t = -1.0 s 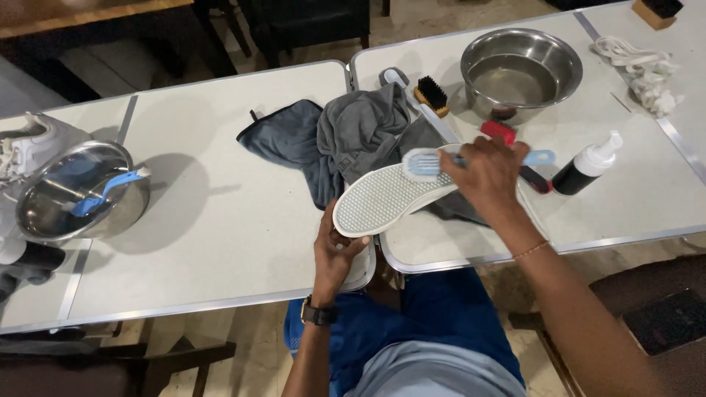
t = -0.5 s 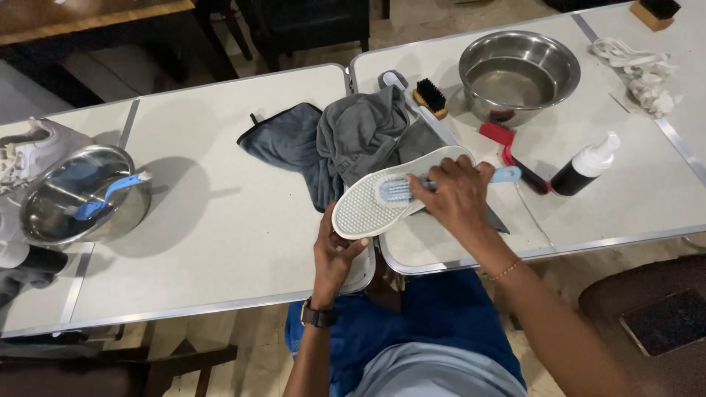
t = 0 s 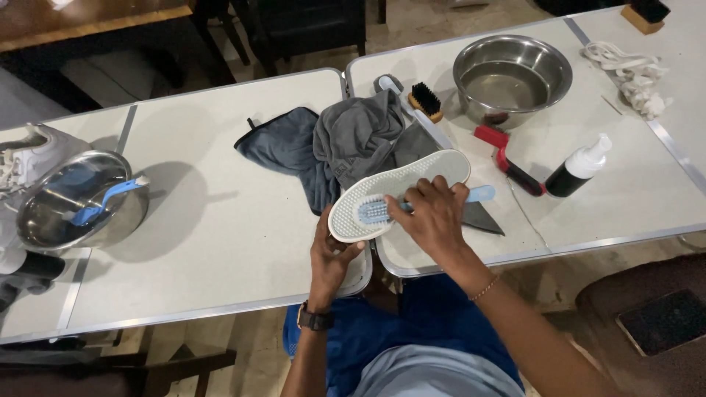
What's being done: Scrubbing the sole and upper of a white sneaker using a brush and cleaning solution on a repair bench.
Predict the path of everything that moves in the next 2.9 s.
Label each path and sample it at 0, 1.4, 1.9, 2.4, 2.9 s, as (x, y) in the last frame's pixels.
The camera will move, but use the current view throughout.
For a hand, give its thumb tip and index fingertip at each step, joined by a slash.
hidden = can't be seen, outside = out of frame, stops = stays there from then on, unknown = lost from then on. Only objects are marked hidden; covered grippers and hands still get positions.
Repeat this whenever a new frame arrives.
white sneaker: (397, 192) (399, 195) (397, 198) (400, 204) (407, 213)
light blue scrub brush with white bristles: (422, 203) (489, 220) (487, 224) (496, 256) hidden
left hand: (365, 242)/(328, 204) (365, 242)/(332, 200) (361, 249)/(330, 207) (363, 252)/(332, 208) (366, 247)/(342, 210)
right hand: (381, 200)/(410, 205) (488, 199)/(482, 224) (488, 208)/(473, 230) (513, 224)/(478, 238) unknown

